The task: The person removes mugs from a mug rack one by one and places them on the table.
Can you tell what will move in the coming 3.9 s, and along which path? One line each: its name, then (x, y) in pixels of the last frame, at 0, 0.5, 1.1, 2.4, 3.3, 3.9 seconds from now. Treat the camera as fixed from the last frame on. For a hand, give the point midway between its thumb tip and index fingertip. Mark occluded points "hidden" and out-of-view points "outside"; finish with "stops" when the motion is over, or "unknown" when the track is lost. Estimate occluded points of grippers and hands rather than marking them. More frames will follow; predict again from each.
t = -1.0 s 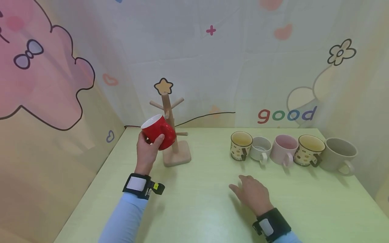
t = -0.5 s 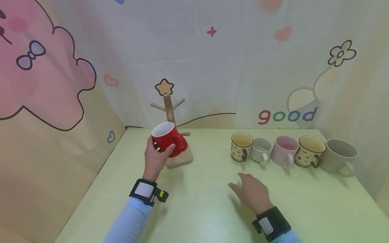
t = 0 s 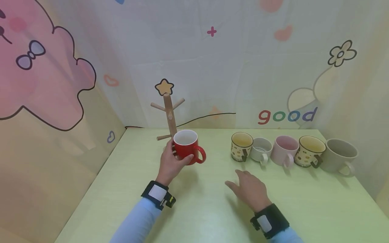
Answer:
red mug with white interior: (187, 146) (202, 153) (214, 164) (214, 165) (212, 159) (216, 151)
left hand: (189, 144) (203, 152) (214, 161) (214, 162) (192, 166) (187, 168)
right hand: (232, 173) (227, 174) (223, 178) (218, 175) (218, 167) (219, 160)

